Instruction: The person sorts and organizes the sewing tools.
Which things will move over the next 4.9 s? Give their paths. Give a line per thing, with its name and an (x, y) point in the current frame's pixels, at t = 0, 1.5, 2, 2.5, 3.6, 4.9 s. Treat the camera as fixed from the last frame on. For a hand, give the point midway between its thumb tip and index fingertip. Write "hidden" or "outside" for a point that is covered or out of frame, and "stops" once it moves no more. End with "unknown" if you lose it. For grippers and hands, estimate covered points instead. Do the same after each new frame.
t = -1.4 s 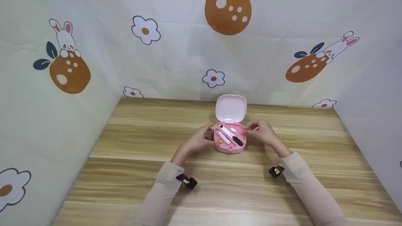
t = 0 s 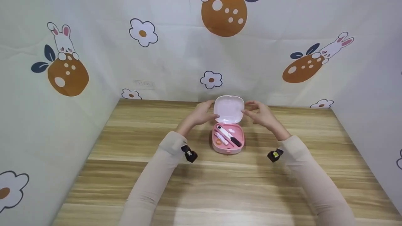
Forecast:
pink sewing kit case with hinged lid: (229, 127) (229, 128) (228, 129) (228, 130) (228, 134) (229, 136)
left hand: (214, 110) (220, 104) (220, 105) (220, 110) (222, 119) (220, 131)
right hand: (241, 109) (239, 101) (238, 103) (236, 108) (236, 120) (235, 132)

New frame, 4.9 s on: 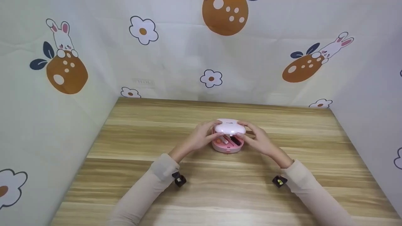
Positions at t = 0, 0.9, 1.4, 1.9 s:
left hand: (220, 130) (219, 138) stops
right hand: (235, 131) (234, 138) stops

